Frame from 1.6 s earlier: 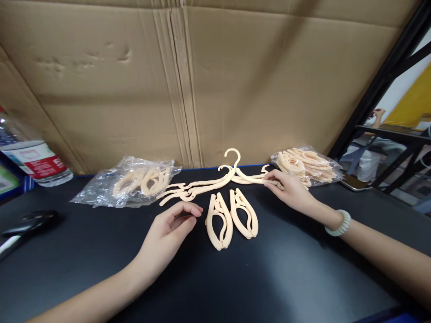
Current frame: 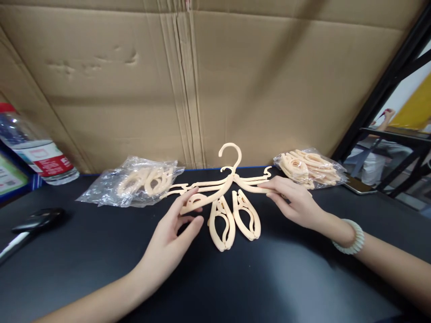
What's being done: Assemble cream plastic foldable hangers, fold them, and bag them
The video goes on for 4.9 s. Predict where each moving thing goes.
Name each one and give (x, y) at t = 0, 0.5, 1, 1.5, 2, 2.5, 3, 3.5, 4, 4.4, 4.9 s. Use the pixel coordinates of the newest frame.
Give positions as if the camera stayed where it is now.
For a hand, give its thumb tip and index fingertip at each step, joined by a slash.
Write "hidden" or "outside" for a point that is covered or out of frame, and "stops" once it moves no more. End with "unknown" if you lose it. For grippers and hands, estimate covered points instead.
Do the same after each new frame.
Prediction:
cream foldable hanger: (231, 179) (230, 180) (231, 181) (233, 198) (232, 219) (243, 227) (240, 234) (240, 228) (243, 237) (240, 246) (277, 207)
left hand: (203, 216)/(203, 193) (202, 206)/(201, 218) (199, 205)/(200, 220) (197, 206)/(191, 199) (209, 219)/(202, 218) (215, 231)/(220, 223) (215, 240)/(229, 222) (215, 252)/(231, 221) (218, 253)/(234, 225) (215, 263)/(239, 228) (211, 247)/(230, 225)
right hand: (270, 194)/(258, 191) (272, 189)/(264, 187) (270, 190)/(266, 175) (270, 196)/(260, 193) (263, 202)/(258, 202) (263, 201)/(260, 188) (262, 238)/(243, 226) (263, 244)/(241, 224) (262, 251)/(263, 241) (268, 262)/(244, 242) (268, 192)/(280, 203)

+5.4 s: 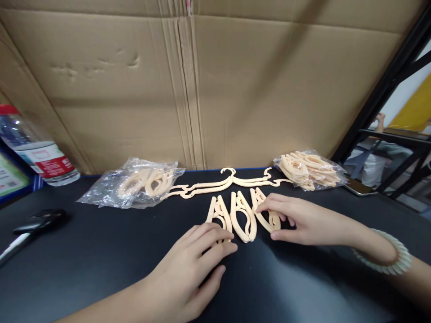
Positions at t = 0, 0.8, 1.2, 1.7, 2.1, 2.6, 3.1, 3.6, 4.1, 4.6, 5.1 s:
cream foldable hanger: (219, 221) (210, 214) (210, 213) (210, 212) (210, 211) (210, 212) (208, 212) (208, 212) (206, 217) stops
cream foldable hanger: (243, 217) (234, 212) stops
cream foldable hanger: (266, 212) (258, 212) (257, 210) (257, 210) (257, 210) (257, 210) (257, 218) stops
cream foldable hanger: (231, 180) (231, 180) (231, 180) (231, 180) (231, 180) (231, 180) (231, 180) (232, 180) (241, 161) (227, 184) (226, 184)
left hand: (217, 265)/(240, 252) (207, 243)/(229, 246) (209, 243)/(228, 244) (203, 237)/(225, 242) (207, 238)/(224, 240) (211, 235)/(225, 234) (210, 240)/(226, 235) (210, 243)/(228, 240) (203, 225)/(211, 209) (200, 218)/(201, 192) (205, 211)/(206, 205)
right hand: (272, 235)/(256, 215) (265, 238)/(252, 230) (264, 221)/(258, 223) (264, 209)/(260, 211) (265, 208)/(260, 212) (264, 213)/(259, 217) (271, 195)/(266, 196) (272, 190)/(265, 186) (278, 178)/(279, 179) (280, 189)/(274, 189) (276, 186)/(270, 183)

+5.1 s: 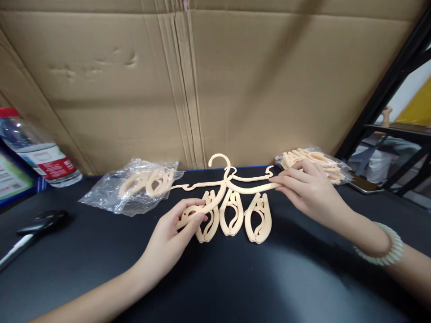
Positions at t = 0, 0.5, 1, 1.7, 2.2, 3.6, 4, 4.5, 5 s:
cream foldable hanger: (226, 184) (226, 183) (228, 186) (240, 245) (240, 235) (231, 246) (232, 239) (234, 253) (257, 205)
left hand: (204, 211)/(205, 205) (205, 213)/(206, 208) (200, 208)/(198, 202) (212, 220)/(208, 210) (210, 222)/(203, 197) (216, 236)/(219, 224) (217, 231)/(217, 224) (222, 243)/(224, 231) (214, 234)/(222, 225)
right hand: (277, 185)/(271, 182) (277, 193)/(260, 181) (270, 196)/(263, 189) (267, 197)/(266, 199) (272, 193)/(269, 184) (271, 294)/(236, 242) (268, 286)/(241, 247) (270, 288)/(237, 256) (275, 209)/(259, 201)

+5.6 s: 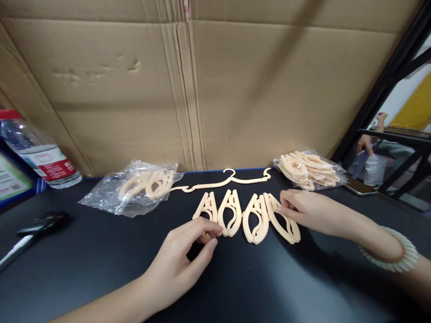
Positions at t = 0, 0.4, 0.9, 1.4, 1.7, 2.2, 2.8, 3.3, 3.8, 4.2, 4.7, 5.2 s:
cream foldable hanger: (230, 214) (229, 213) (225, 209) stops
cream foldable hanger: (256, 219) (254, 218) (248, 213) stops
cream foldable hanger: (282, 219) (281, 218) (269, 209) (267, 206) (270, 209) stops
cream foldable hanger: (231, 179) (231, 179) (231, 179) (231, 179) (231, 179) (234, 180) (240, 166) (240, 163) (226, 180) (232, 186) (234, 172) (224, 185)
left hand: (213, 239)/(224, 236) (216, 254)/(231, 239) (220, 266)/(231, 237) (215, 248)/(226, 238) (216, 250)/(229, 247) (215, 250)/(229, 246) (213, 242)/(223, 233) (193, 206)/(181, 188) (195, 211)/(181, 184) (198, 214)/(191, 194) (190, 213)/(165, 180) (199, 209)/(204, 200)
right hand: (276, 207)/(290, 213) (283, 246)/(260, 209) (267, 227)/(249, 210) (266, 196)/(257, 187) (272, 186)/(261, 176) (267, 185)/(261, 183) (271, 179)/(268, 181) (280, 174)/(277, 176) (272, 189)/(270, 192) (276, 187)/(271, 188) (281, 182)/(275, 183) (272, 191)/(265, 188)

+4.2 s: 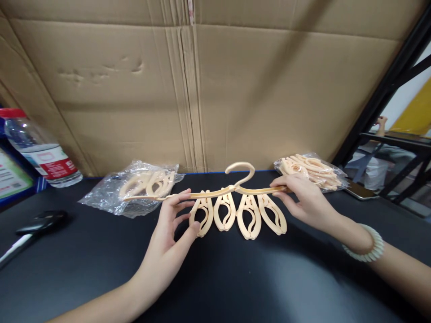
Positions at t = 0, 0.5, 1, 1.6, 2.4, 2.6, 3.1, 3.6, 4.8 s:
cream foldable hanger: (234, 188) (236, 174) (226, 187) (225, 186) (239, 231) (233, 241) (227, 238) (230, 235) (234, 247)
left hand: (198, 216)/(191, 195) (190, 214)/(166, 180) (200, 210)/(205, 202) (198, 210)/(203, 205) (206, 217)/(197, 202) (206, 220)/(200, 208) (211, 228)/(206, 211) (213, 235)/(219, 214) (219, 240)/(217, 247)
right hand: (277, 190)/(272, 191) (282, 185)/(276, 186) (273, 194)/(266, 190) (278, 189)/(271, 188) (272, 194)/(268, 192) (262, 211)/(268, 203) (263, 251)/(241, 232) (264, 262)/(240, 223) (276, 291)/(241, 251)

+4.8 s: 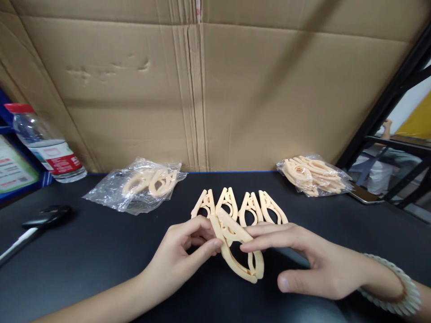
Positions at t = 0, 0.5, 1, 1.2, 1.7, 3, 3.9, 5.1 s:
cream foldable hanger: (203, 210) (203, 210) (203, 210) (203, 210) (203, 210) (203, 192) (199, 180) (199, 180)
cream foldable hanger: (226, 206) (226, 206) (226, 206) (226, 206) (227, 209) (222, 187) (233, 175) (233, 175)
cream foldable hanger: (251, 212) (251, 212) (251, 212) (251, 212) (251, 212) (244, 194) (223, 186) (223, 186)
cream foldable hanger: (272, 210) (272, 210) (272, 210) (272, 210) (276, 214) (259, 185) stops
cream foldable hanger: (239, 247) (258, 212) (294, 209) (297, 212) (294, 212) (276, 185) stops
left hand: (222, 240)/(220, 246) (220, 238)/(228, 237) (218, 242)/(227, 245) (219, 253)/(232, 252) (219, 261)/(232, 240) (209, 227)/(216, 217) (192, 209)/(188, 202) unknown
right hand: (280, 292)/(246, 251) (277, 228)/(257, 213) (284, 209)/(304, 216) (286, 204)/(306, 213) (286, 237)/(276, 209) (264, 211)/(255, 203) (264, 234)/(248, 214) (279, 195)/(267, 190)

